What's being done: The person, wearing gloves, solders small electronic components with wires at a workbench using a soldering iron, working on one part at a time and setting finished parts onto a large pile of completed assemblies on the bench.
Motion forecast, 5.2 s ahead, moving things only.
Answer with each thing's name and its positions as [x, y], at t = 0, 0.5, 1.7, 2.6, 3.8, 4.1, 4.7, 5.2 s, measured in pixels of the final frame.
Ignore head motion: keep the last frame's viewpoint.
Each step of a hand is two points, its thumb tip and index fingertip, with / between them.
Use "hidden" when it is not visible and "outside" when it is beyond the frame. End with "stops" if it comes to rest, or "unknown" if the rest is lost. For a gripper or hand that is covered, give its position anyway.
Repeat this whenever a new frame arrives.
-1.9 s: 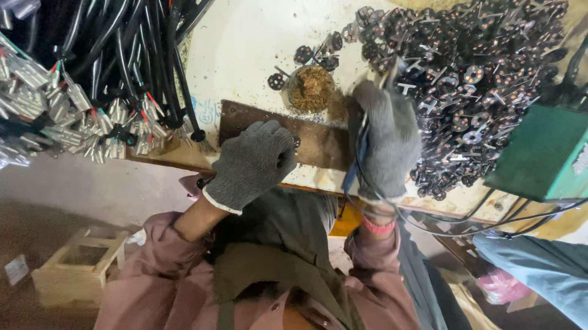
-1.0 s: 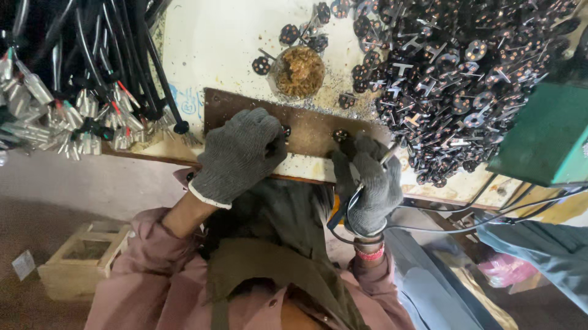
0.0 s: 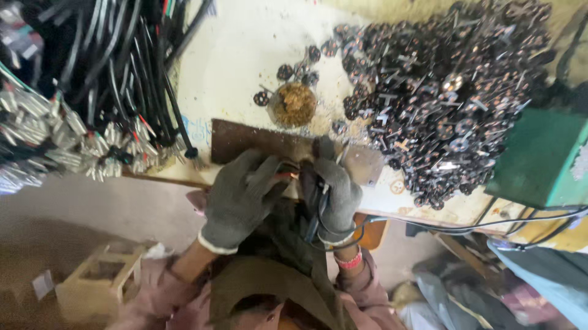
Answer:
soldering iron with blue handle: [323, 194] hidden [330, 215] [332, 208] [356, 207] [343, 194] [338, 203] [334, 215]
small black round connector: [318, 155] [318, 155] [318, 155] [318, 155] [318, 155] [320, 155] [292, 157] [293, 157]
black cable with coloured wires: hidden hidden hidden [264, 200] [258, 191] [255, 132] [202, 188] [204, 188]
left hand: [276, 185]/[269, 161] [375, 238]/[393, 221] [188, 243]/[195, 225] [276, 201]/[277, 185] [282, 181]/[277, 178] [280, 114]/[268, 112] [283, 169]/[279, 163] [287, 167]/[281, 164]
right hand: [313, 169]/[323, 166] [340, 177]/[360, 165] [303, 204]/[321, 189] [305, 187]/[324, 174] [329, 179]/[355, 172] [317, 168]/[338, 161] [294, 196]/[319, 171] [319, 203]/[326, 192]

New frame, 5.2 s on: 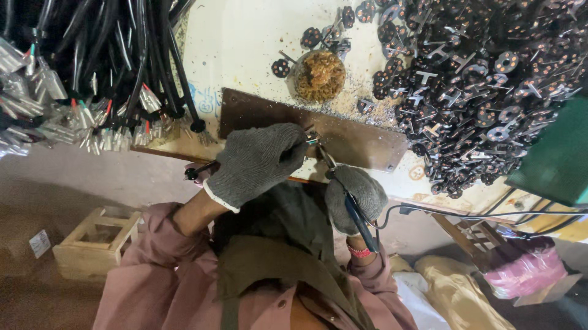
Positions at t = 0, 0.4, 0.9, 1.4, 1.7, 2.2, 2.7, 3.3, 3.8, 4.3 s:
soldering iron with blue handle: [347, 197] [344, 198] [347, 194] [346, 194] [338, 196] [343, 193] [342, 197] [367, 196] [379, 225] [342, 197]
small black round connector: [311, 136] [313, 136] [315, 137] [317, 139] [316, 139] [315, 136] [315, 137] [310, 143] [314, 149] [316, 142]
black cable with coloured wires: [213, 165] [215, 163] [216, 164] [215, 163] [216, 162] [216, 163] [217, 162] [211, 161] [219, 162] [225, 167]
left hand: [304, 147]/[297, 142] [306, 150]/[301, 143] [307, 147]/[303, 142] [308, 144]/[302, 140] [309, 150]/[305, 143] [309, 145]/[305, 141] [307, 150]/[300, 147] [301, 147]/[295, 147] [309, 156]/[305, 148] [315, 153]/[306, 142]
right hand: [331, 184]/[340, 173] [342, 186]/[343, 174] [353, 177]/[347, 167] [330, 178]/[338, 167] [322, 180]/[332, 168] [325, 178]/[334, 166] [325, 184]/[334, 172] [355, 189]/[363, 178] [367, 184]/[377, 174] [318, 172]/[333, 167]

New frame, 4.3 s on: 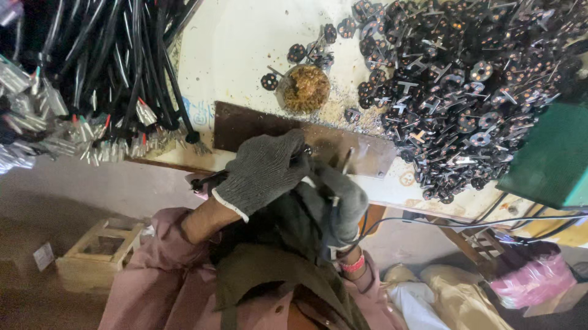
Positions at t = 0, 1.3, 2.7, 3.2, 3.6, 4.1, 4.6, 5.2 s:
soldering iron with blue handle: [334, 204] [348, 203] [336, 194] [333, 197] [333, 194] [346, 211] [336, 211] [344, 208]
small black round connector: [307, 150] [296, 150] [295, 155] [305, 154] stops
black cable with coloured wires: [220, 176] [270, 179] [267, 179] [261, 177] [216, 179] stops
left hand: [307, 161]/[298, 151] [291, 181]/[290, 174] [288, 175]/[288, 168] [295, 162]/[294, 151] [300, 161]/[297, 151] [299, 163]/[298, 154] [303, 170]/[304, 156] [302, 164]/[299, 159]
right hand: [310, 179]/[324, 174] [318, 187]/[333, 168] [310, 168]/[330, 161] [309, 169]/[324, 157] [306, 168]/[324, 154] [327, 191]/[332, 175] [322, 196]/[327, 183] [327, 198]/[334, 182]

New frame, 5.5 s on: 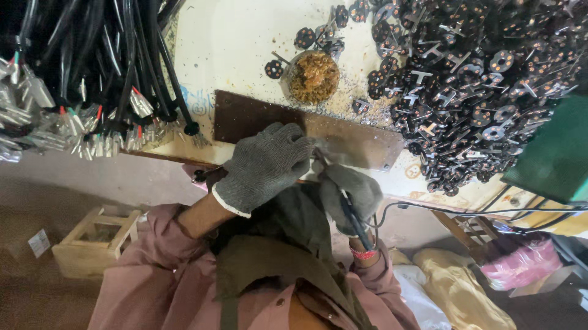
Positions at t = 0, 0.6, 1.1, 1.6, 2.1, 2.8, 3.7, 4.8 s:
soldering iron with blue handle: [346, 202] [341, 200] [403, 231] [392, 92] [358, 180] [358, 194] [367, 181] [352, 190]
small black round connector: [313, 146] [313, 149] [296, 145] [295, 139] [295, 136] [313, 146] hidden hidden
black cable with coloured wires: [218, 171] [217, 172] [206, 172] [202, 169] [202, 171] [214, 169] hidden hidden
small black round connector: hidden hidden hidden hidden [356, 126] [344, 136] stops
left hand: [304, 163]/[304, 152] [305, 162]/[303, 151] [290, 151]/[287, 147] [287, 147]/[282, 143] [283, 143]/[277, 144] [302, 152]/[298, 149] [227, 90]/[228, 87] [293, 179]/[293, 166]
right hand: [331, 182]/[343, 176] [330, 181]/[338, 178] [384, 193]/[388, 188] [387, 51]/[411, 37] [350, 157]/[361, 144] [340, 160]/[350, 151] [352, 148]/[373, 143] [316, 173]/[344, 161]

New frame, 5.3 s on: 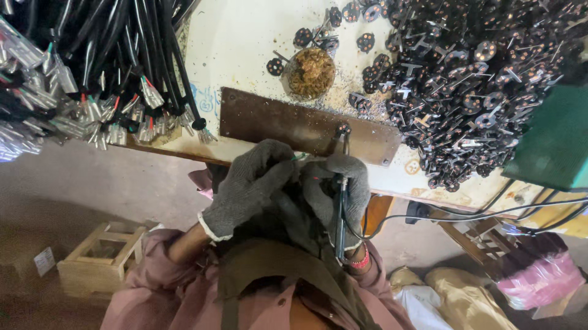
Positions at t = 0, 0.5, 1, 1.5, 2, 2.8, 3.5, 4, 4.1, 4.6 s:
soldering iron with blue handle: [342, 197] [354, 193] [366, 182] [350, 178] [353, 199] stops
small black round connector: [343, 130] [343, 130] [343, 130] [328, 138] [318, 135] stops
black cable with coloured wires: [272, 169] [279, 181] [262, 140] [262, 146] [221, 165] stops
left hand: [289, 169]/[292, 164] [297, 178]/[298, 171] [288, 126]/[279, 126] [290, 138]/[280, 135] [310, 149]/[305, 144] [312, 157]/[314, 144] [312, 160]/[314, 146] [312, 163]/[317, 142] [312, 163]/[315, 145] [311, 156]/[314, 142]
right hand: [315, 187]/[344, 163] [318, 181]/[348, 159] [340, 156]/[366, 154] [326, 149]/[347, 144] [351, 187]/[351, 171] [329, 183]/[337, 171] [335, 176]/[344, 170] [334, 182]/[341, 171] stops

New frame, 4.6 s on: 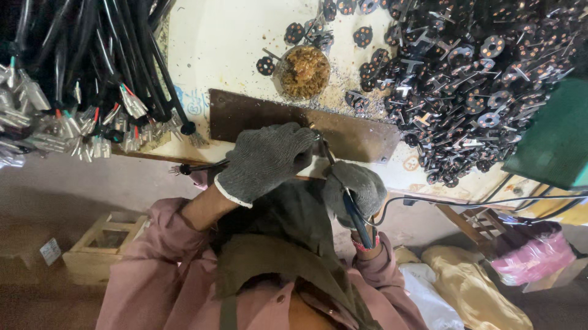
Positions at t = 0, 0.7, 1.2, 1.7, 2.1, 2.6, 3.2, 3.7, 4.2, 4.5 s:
soldering iron with blue handle: [347, 197] [346, 194] [359, 187] [353, 179] [362, 184] [335, 199] [376, 211] [338, 170] [320, 207] [351, 191]
black cable with coloured wires: [216, 165] [217, 165] [208, 164] [210, 165] [211, 166] [212, 166] [211, 165] [213, 167] [214, 169] [279, 160]
left hand: [307, 153]/[310, 140] [308, 151]/[309, 138] [298, 153]/[299, 144] [302, 159]/[299, 147] [302, 154]/[300, 143] [304, 159]/[301, 142] [301, 153]/[299, 146] [306, 167]/[300, 142] [304, 143]/[297, 139] [301, 158]/[291, 140]
right hand: [329, 179]/[337, 168] [335, 175]/[342, 164] [349, 175]/[357, 164] [335, 150]/[348, 140] [344, 163]/[349, 154] [324, 185]/[330, 172] [365, 190]/[357, 173] [323, 147]/[338, 135] [304, 183]/[316, 170] [313, 169]/[345, 155]

